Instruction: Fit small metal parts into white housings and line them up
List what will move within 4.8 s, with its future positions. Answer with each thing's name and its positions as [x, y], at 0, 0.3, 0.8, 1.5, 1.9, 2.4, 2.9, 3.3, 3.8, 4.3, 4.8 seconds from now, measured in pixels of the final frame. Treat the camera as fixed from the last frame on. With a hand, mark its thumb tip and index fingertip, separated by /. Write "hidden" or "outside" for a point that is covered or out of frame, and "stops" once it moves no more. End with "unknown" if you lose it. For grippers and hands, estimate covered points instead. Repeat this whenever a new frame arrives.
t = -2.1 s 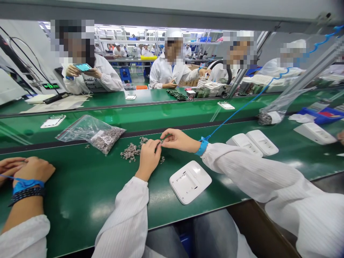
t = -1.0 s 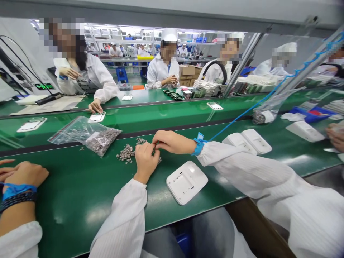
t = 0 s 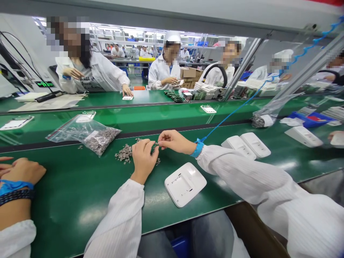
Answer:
small metal part: [157, 144] [158, 145] [159, 148] [156, 146] [157, 147] [153, 148] [152, 144] [148, 140] [148, 143] [155, 143] [163, 156]
left hand: [156, 147]/[154, 142] [158, 147]/[158, 146] [159, 148]/[158, 150] [157, 149]/[156, 152] [155, 145]/[156, 149] [154, 149]/[155, 151] [155, 146]/[153, 142] [148, 142]/[149, 142] [147, 145]/[148, 147] [147, 144]/[147, 148] [160, 154]/[160, 154]
right hand: [157, 145]/[159, 143] [159, 147]/[159, 146] [160, 147]/[160, 146] [159, 147]/[158, 148] [157, 147]/[159, 148] [152, 150]/[155, 149] [151, 143]/[155, 148] [146, 139]/[151, 144] [150, 143]/[152, 147] [157, 143]/[159, 147] [162, 153]/[163, 150]

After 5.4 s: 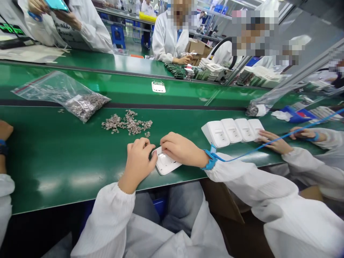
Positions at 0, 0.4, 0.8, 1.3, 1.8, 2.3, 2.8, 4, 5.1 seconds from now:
white plastic housing: [168, 161] [168, 162] [169, 160] [168, 163] [168, 163] [101, 172] outside stops
white plastic housing: [216, 133] [216, 133] [216, 133] [216, 133] [216, 133] [209, 134] [162, 155] [168, 158] [146, 158]
left hand: [154, 151]/[155, 150] [154, 153]/[154, 154] [155, 153]/[154, 154] [157, 156]/[154, 155] [158, 155]/[154, 156] [78, 179]/[73, 181] [146, 140]/[146, 142] [164, 155]/[155, 152] [137, 154]/[137, 154]
right hand: [164, 149]/[164, 150] [163, 151]/[163, 152] [163, 152]/[162, 152] [170, 159]/[164, 158] [169, 158]/[164, 158] [205, 144]/[211, 139] [159, 142]/[156, 140] [147, 132]/[146, 135] [143, 150]/[145, 150]

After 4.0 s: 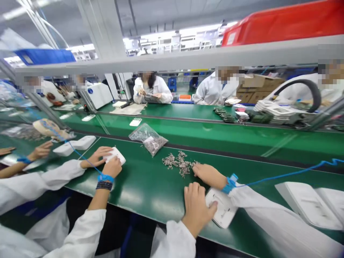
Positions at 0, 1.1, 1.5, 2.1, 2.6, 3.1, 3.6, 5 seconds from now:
white plastic housing: [221, 208] [200, 200] [199, 199] [199, 199] [156, 195] [91, 156] stops
white plastic housing: [306, 204] [306, 204] [306, 204] [306, 204] [304, 198] [233, 197] [219, 203] [219, 203]
left hand: [215, 201]/[205, 195] [189, 190]/[188, 191] [191, 191]/[188, 191] [191, 190]/[188, 192] [153, 194]/[147, 198] [188, 175]/[181, 172] [181, 179]/[177, 177] [195, 181]/[194, 179]
right hand: [198, 172]/[197, 174] [194, 189]/[196, 190] [200, 195]/[196, 192] [201, 194]/[196, 194] [305, 207]/[309, 204] [218, 202]/[215, 198] [174, 167]/[175, 167] [164, 160]/[165, 158]

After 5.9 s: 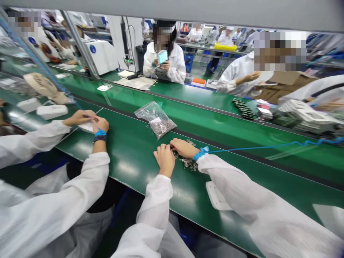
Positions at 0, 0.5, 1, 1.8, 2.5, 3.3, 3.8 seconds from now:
left hand: [170, 150]/[170, 149] [170, 148]/[171, 150] [171, 149]/[172, 150] [170, 146]/[171, 147] [173, 147]/[174, 149] [175, 146]/[177, 147] [176, 146]/[177, 146]
right hand: [172, 148]/[171, 148] [174, 145]/[172, 146] [173, 147]/[172, 149] [173, 146]/[175, 146] [177, 144]/[177, 140] [181, 146]/[180, 144] [178, 147]/[179, 146]

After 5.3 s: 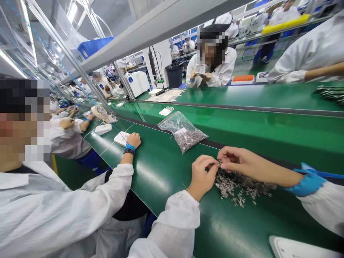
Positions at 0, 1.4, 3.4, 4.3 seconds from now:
small metal part: [220, 164] [216, 158] [212, 158] hidden
left hand: [218, 163]/[220, 165] [215, 156]/[215, 158] [208, 157]/[207, 163] [263, 235]/[257, 239]

